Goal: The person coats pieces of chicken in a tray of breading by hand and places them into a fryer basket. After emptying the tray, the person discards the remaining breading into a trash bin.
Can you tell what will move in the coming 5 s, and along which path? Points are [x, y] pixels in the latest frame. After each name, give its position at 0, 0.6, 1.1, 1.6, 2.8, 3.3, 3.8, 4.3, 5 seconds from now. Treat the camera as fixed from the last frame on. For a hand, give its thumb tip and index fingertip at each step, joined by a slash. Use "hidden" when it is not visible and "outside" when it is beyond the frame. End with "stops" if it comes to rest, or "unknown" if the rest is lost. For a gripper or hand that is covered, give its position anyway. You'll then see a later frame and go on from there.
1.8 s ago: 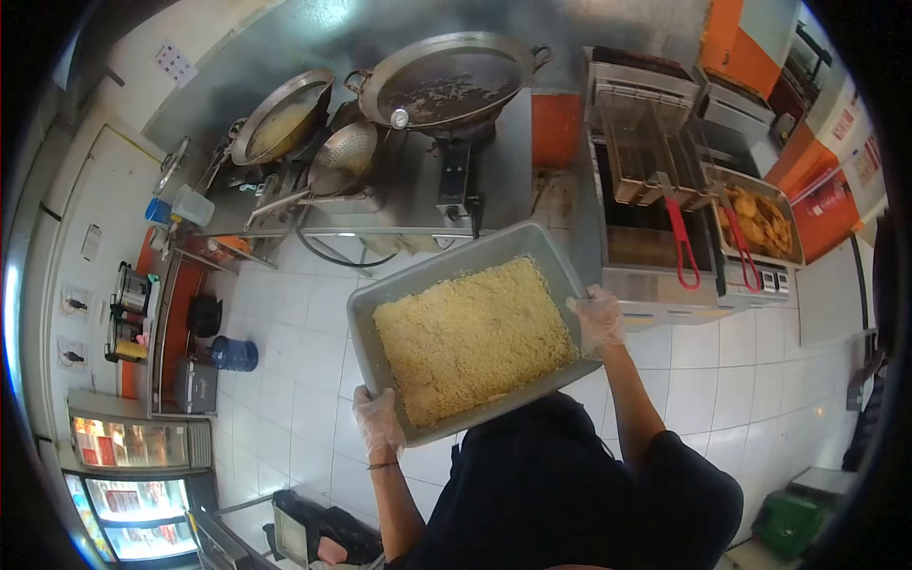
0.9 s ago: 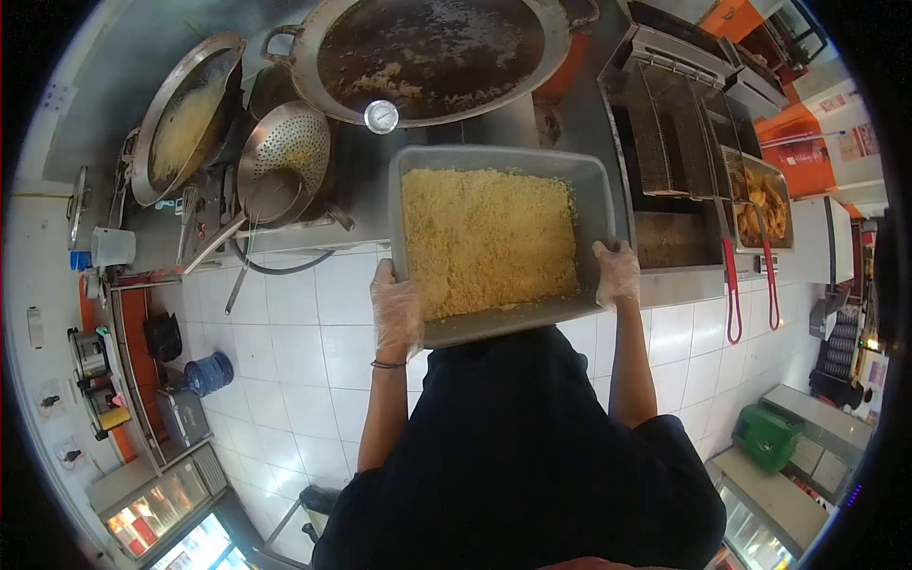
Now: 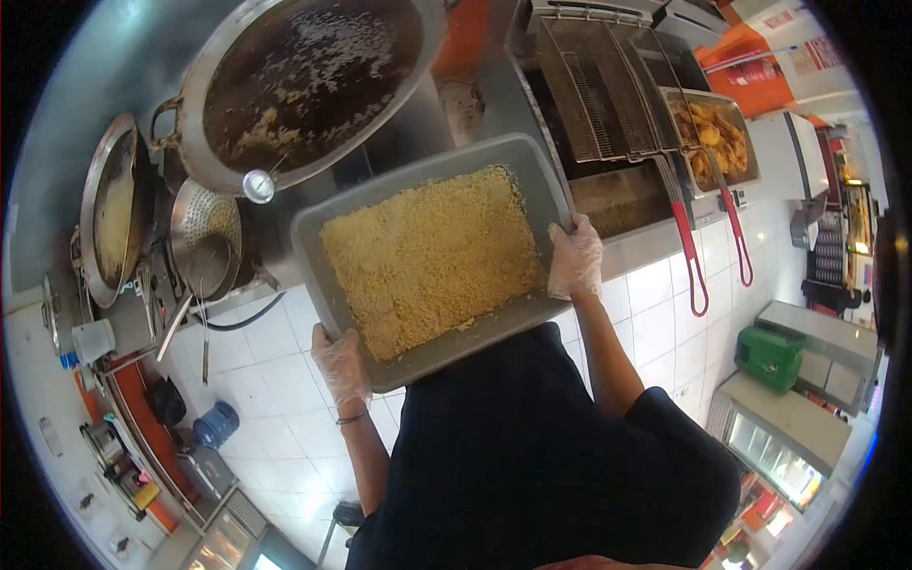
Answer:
gray tray of breading: [433, 261] [515, 250] [517, 249] [508, 245] [503, 244] [507, 245] [508, 247] [510, 247] [520, 245]
breaded chicken fillet: hidden hidden hidden [477, 242] [491, 214] [533, 241] [533, 241] [535, 239] [576, 213]
left hand: [352, 328]/[346, 324] [416, 273]/[408, 282] [414, 260]/[411, 277] [409, 260]/[411, 278] [409, 258]/[412, 273] [407, 256]/[410, 268] [408, 258]/[411, 272] [410, 256]/[411, 276] [409, 257]/[413, 268]
right hand: [556, 224]/[569, 214] [627, 259]/[636, 254] [550, 236]/[554, 223] [456, 225]/[460, 219] [497, 224]/[503, 213] [452, 262]/[448, 239] [447, 282]/[445, 272] [528, 219]/[528, 203] [587, 214]/[582, 193]

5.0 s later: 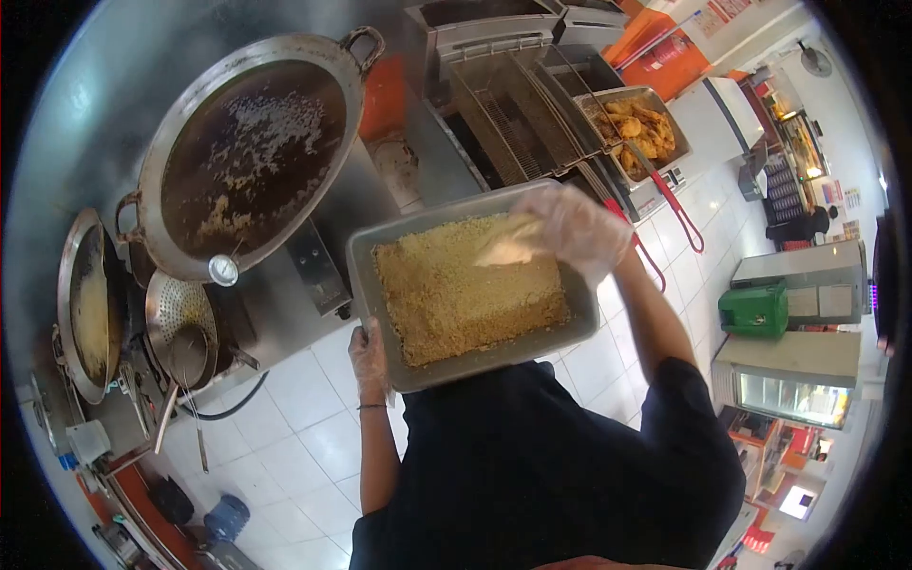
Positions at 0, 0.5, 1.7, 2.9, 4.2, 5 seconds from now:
gray tray of breading: [473, 286] [475, 282] [449, 290] [446, 292] [465, 287] [474, 284]
breaded chicken fillet: [513, 242] [538, 138] [516, 152] stops
breaded chicken fillet: hidden hidden hidden [453, 263] [458, 256] [537, 142]
right hand: [520, 240]/[511, 223] [548, 115]/[535, 97] [415, 316]/[410, 296] [441, 332]/[432, 324] [469, 248]/[476, 224] [553, 125]/[560, 97]

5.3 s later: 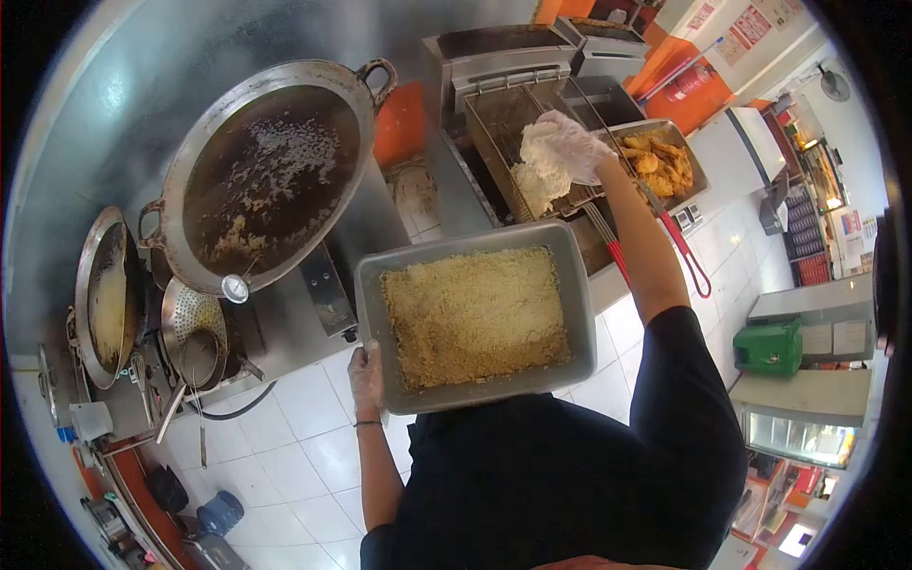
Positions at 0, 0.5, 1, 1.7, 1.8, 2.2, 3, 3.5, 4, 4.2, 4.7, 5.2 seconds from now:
gray tray of breading: [476, 316] [474, 318] [460, 320] [439, 324] [435, 326] [434, 327] [437, 332] [442, 326] [449, 322] [449, 324] [455, 323] [461, 321]
breaded chicken fillet: [546, 164] [524, 183] stops
breaded chicken fillet: hidden hidden hidden hidden hidden hidden [459, 328] [467, 299] [467, 299] [467, 299] [470, 290] [461, 302]
right hand: [541, 146]/[533, 126] [509, 94]/[518, 87] [417, 328]/[407, 310] [416, 335]/[410, 319] [433, 345]/[425, 332] [451, 347]/[440, 335] [454, 342]/[445, 329] [434, 354]/[423, 335] [415, 358]/[415, 341] [410, 361]/[409, 343] [492, 295]/[480, 280] [469, 294]/[464, 279]

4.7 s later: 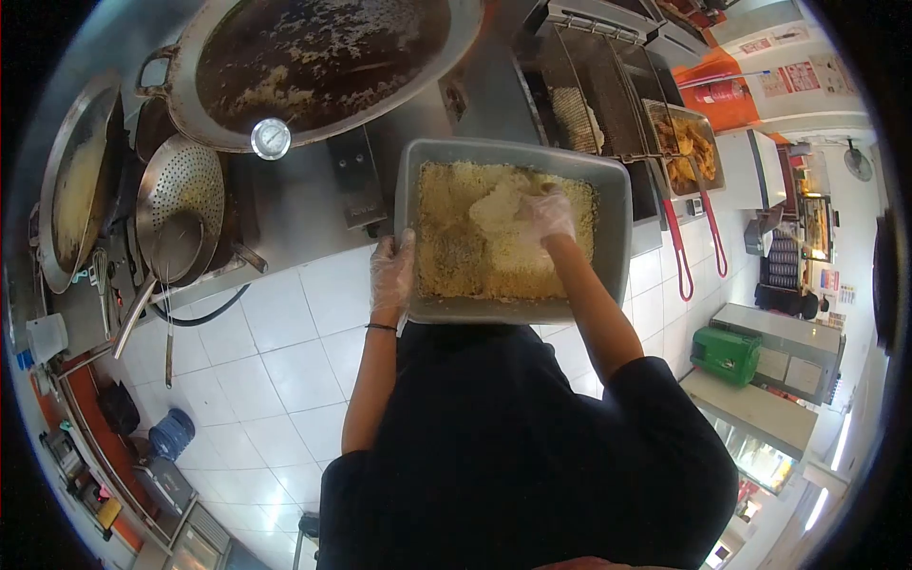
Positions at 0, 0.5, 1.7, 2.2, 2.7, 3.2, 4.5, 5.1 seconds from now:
breaded chicken fillet: [504, 208] [494, 218] [578, 88] stops
breaded chicken fillet: hidden hidden hidden hidden [437, 221] [439, 198] [579, 244] [566, 64]
right hand: [536, 217]/[524, 199] [519, 209]/[515, 193] [634, 81]/[626, 69] [537, 197]/[528, 195] [435, 211]/[419, 212] [432, 213]/[438, 216] [614, 247]/[610, 215] [615, 73]/[607, 59]

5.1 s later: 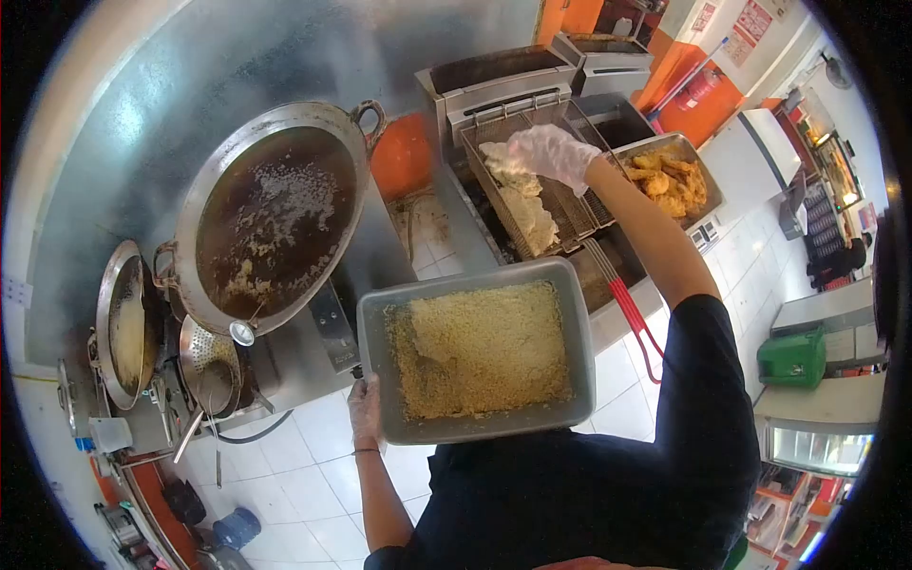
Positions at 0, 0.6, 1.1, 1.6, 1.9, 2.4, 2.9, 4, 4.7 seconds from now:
gray tray of breading: [477, 351] [471, 356] [459, 360] [454, 364] [454, 362] [466, 359] [470, 357] [475, 352] [477, 352]
breaded chicken fillet: hidden hidden [448, 328] [463, 317] [524, 345] [515, 344] [511, 340] [501, 333] [537, 216]
right hand: [529, 158]/[516, 146] [455, 335]/[459, 320] [431, 333]/[419, 335] [452, 336]/[460, 329] [511, 345]/[519, 325] [517, 349]/[516, 321] [517, 343]/[525, 328] [506, 336]/[513, 320] [583, 213]/[577, 197]

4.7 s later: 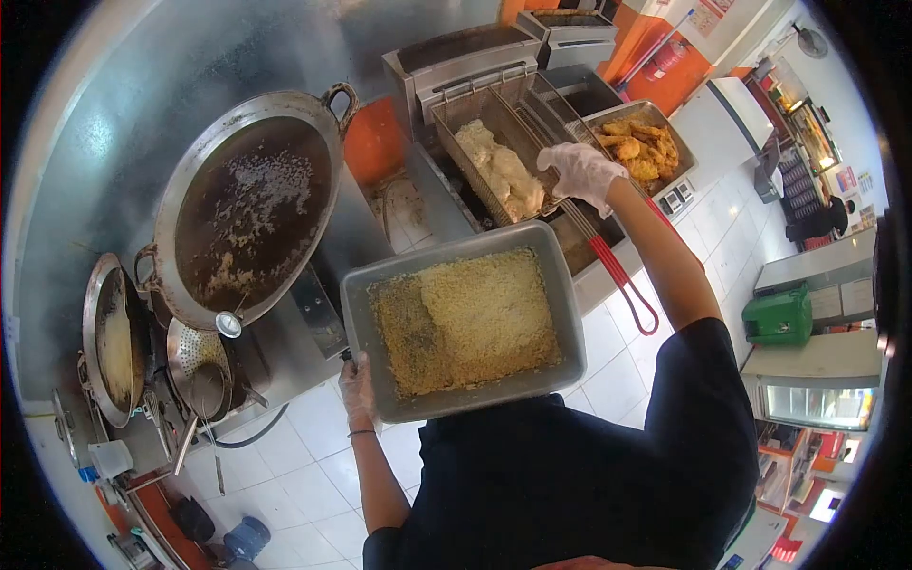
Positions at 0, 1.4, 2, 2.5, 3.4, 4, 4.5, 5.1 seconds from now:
gray tray of breading: [463, 322] [422, 345] [428, 340] [440, 333] [451, 334] [465, 318] [463, 321] [457, 331]
breaded chicken fillet: hidden [472, 284] [503, 304] [518, 314] [506, 307] [586, 136] [559, 159] [559, 159]
right hand: [557, 174]/[550, 160] [441, 264]/[430, 263] [492, 318]/[460, 308] [516, 325]/[502, 304] [482, 311]/[469, 288] [591, 125]/[579, 114] [612, 81]/[620, 57] [476, 301]/[460, 291]

